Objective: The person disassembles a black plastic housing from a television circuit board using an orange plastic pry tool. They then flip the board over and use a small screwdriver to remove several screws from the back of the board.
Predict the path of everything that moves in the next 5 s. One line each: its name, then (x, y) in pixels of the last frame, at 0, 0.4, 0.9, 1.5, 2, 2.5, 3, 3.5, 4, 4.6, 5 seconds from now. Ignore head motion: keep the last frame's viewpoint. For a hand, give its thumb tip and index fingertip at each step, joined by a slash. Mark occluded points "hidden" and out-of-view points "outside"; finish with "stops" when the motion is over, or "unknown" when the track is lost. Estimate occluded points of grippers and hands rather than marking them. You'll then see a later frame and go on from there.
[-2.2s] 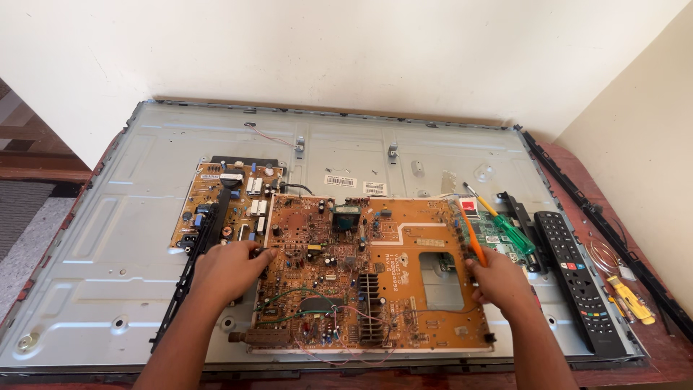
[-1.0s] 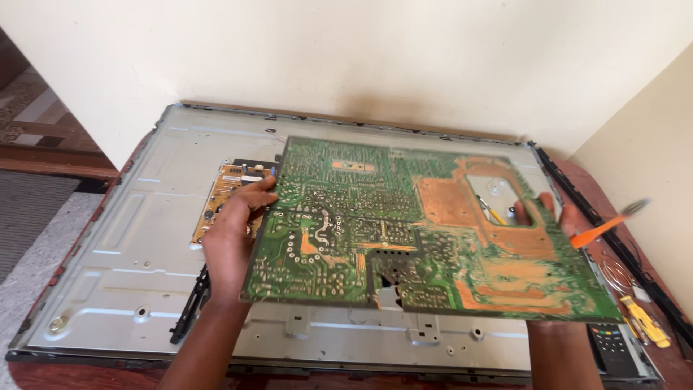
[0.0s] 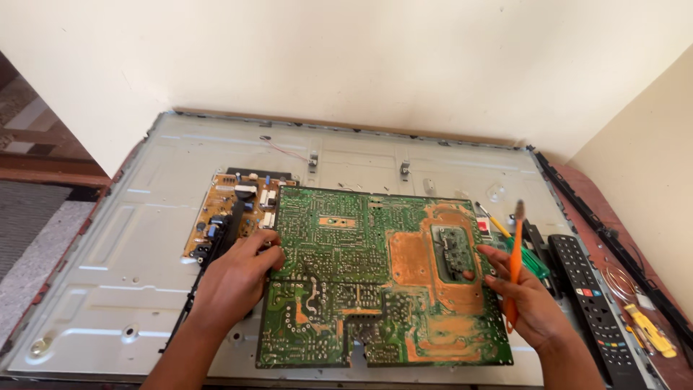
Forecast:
orange toothbrush: (514, 265) (513, 261) (519, 259) (562, 283) (526, 261) (491, 277) stops
small metal scraper tool with red and black grip: hidden hidden hidden (549, 327) (549, 327) (549, 327) (549, 327) (557, 334) (531, 314) (498, 287) (492, 284)
left hand: (263, 264)/(274, 262) (261, 270)/(272, 269) (262, 275)/(284, 264) (279, 263)/(296, 258) (284, 257)/(294, 257) (272, 255)/(292, 253) (276, 255)/(293, 252) (274, 257)/(292, 254) (270, 252)/(284, 246) (287, 273)/(261, 251) (284, 279)/(264, 253)
right hand: (490, 281)/(482, 251) (484, 279)/(475, 254) (503, 282)/(492, 261) (564, 301)/(564, 286) (517, 282)/(519, 263) (562, 328)/(569, 310) (555, 335)/(561, 312) (553, 335)/(556, 307) (543, 289)/(540, 278) (490, 286)/(488, 283) (485, 277)/(482, 273)

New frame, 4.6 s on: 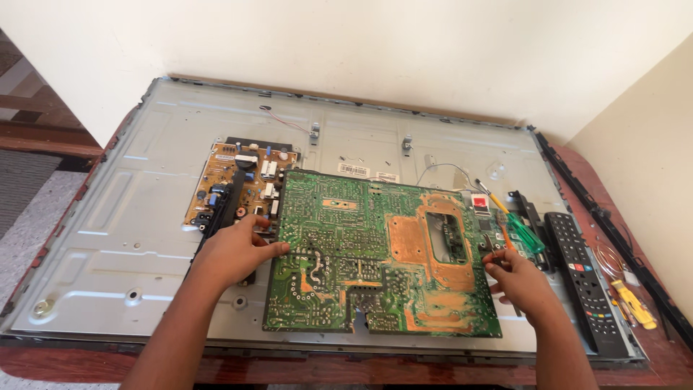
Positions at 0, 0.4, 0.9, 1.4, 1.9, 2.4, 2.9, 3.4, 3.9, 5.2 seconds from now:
small metal scraper tool with red and black grip: (498, 266) (493, 264) (493, 269) (419, 283) (436, 273) (478, 251) (437, 259) (442, 302) (425, 330) (414, 317)
left hand: (288, 249)/(262, 226) (285, 254)/(265, 229) (284, 256)/(265, 230) (371, 289)/(351, 241) (373, 300)/(358, 247) (373, 300)/(356, 249) (371, 298)/(357, 249) (381, 314)/(367, 250) stops
right hand: (488, 267)/(487, 264) (484, 258)/(481, 254) (483, 263)/(480, 259) (409, 286)/(405, 262) (426, 281)/(416, 257) (487, 250)/(486, 248) (451, 271)/(447, 255) (471, 323)/(446, 291) (438, 341)/(417, 309) (432, 331)/(412, 308)

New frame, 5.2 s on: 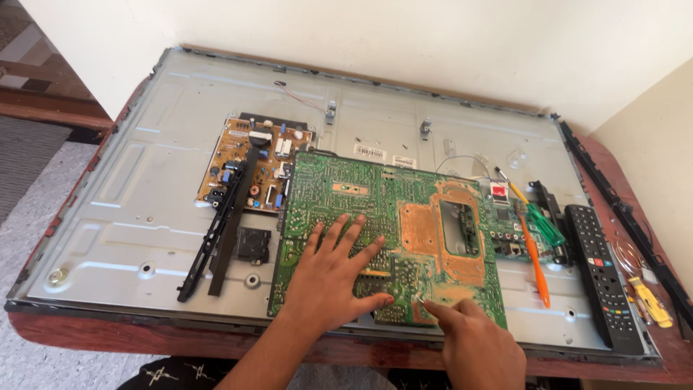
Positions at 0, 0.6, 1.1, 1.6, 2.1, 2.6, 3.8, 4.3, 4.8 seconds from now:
small metal scraper tool with red and black grip: (429, 307) (423, 309) (424, 304) (421, 304) (425, 306) (421, 298) (407, 266) (400, 255) (404, 267)
right hand: (443, 322)/(423, 298) (444, 325)/(422, 301) (442, 324)/(423, 300) (446, 323)/(425, 299) (445, 325)/(422, 297) (444, 318)/(422, 292) (413, 267)/(407, 264) (412, 258)/(406, 258) (409, 265)/(401, 262)

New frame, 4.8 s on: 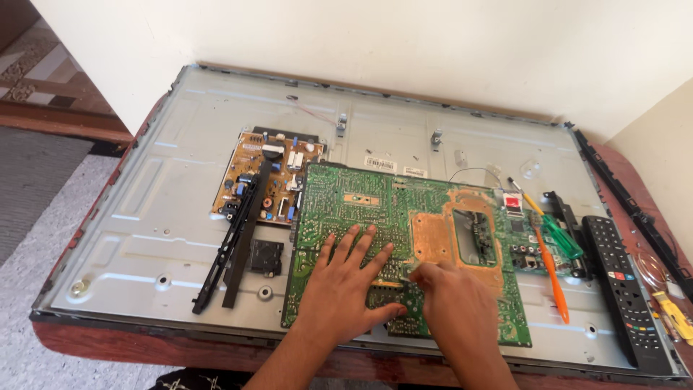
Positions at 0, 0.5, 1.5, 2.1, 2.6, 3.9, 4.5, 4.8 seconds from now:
small metal scraper tool with red and black grip: (416, 277) (417, 265) (416, 279) (415, 278) (414, 278) (413, 271) (507, 245) (493, 272)
right hand: (421, 276)/(413, 272) (429, 276)/(420, 273) (419, 283)/(414, 278) (416, 276)/(411, 274) (414, 282)/(410, 275) (417, 270)/(413, 265) (500, 247)/(502, 224) (484, 277)/(479, 265)

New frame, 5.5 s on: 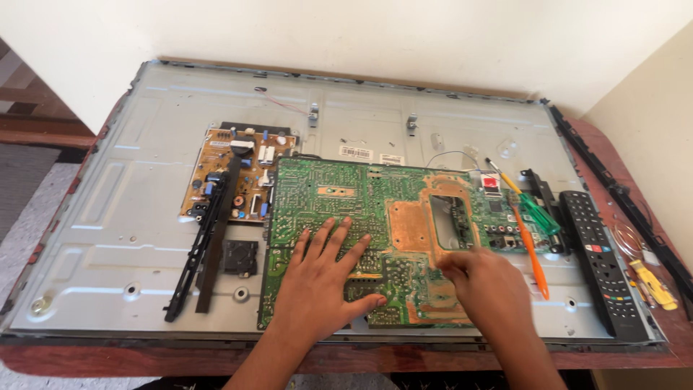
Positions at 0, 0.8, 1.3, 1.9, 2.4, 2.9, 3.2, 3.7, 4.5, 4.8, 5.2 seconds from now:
small metal scraper tool with red and black grip: (446, 266) (408, 249) (432, 244) (357, 297) (359, 304) hidden hidden hidden hidden hidden (355, 294)
left hand: (386, 300)/(367, 234) (339, 244)/(343, 211) (284, 229)/(313, 201) (329, 254)/(335, 219) (345, 261)/(352, 231) (348, 261)/(348, 227) (347, 261)/(347, 228) (348, 262)/(349, 229) (344, 257)/(349, 227) (336, 252)/(336, 221) (309, 241)/(284, 206)
right hand: (445, 268)/(442, 265) (409, 258)/(402, 246) (443, 239)/(432, 209) (368, 304)/(361, 293) (385, 314)/(356, 298) (377, 311)/(356, 300) (373, 311)/(354, 297) (371, 303)/(356, 293) (370, 295)/(356, 287) (372, 295)/(356, 283) (380, 300)/(351, 281)

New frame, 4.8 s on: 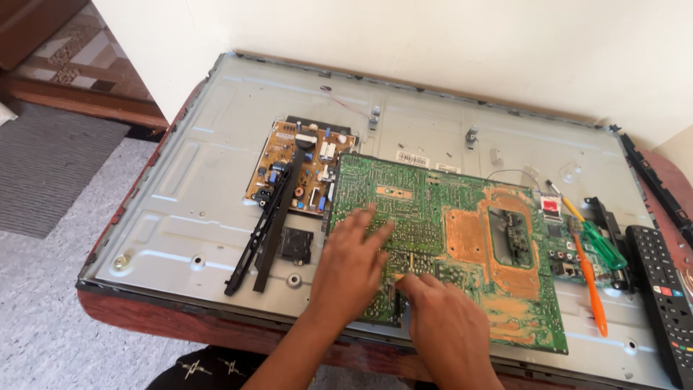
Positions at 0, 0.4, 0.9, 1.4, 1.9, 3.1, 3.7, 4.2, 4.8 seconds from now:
small metal scraper tool with red and black grip: hidden (401, 294) (400, 299) (400, 293) hidden (396, 290) (390, 281) stops
left hand: (384, 250)/(386, 220) (358, 236)/(337, 199) (363, 230)/(322, 197) stops
right hand: (417, 298)/(400, 284) (425, 304)/(398, 280) (409, 310)/(394, 292) (412, 300)/(398, 288) (407, 303)/(391, 288) (407, 300)/(398, 289) (405, 291)/(392, 279) stops

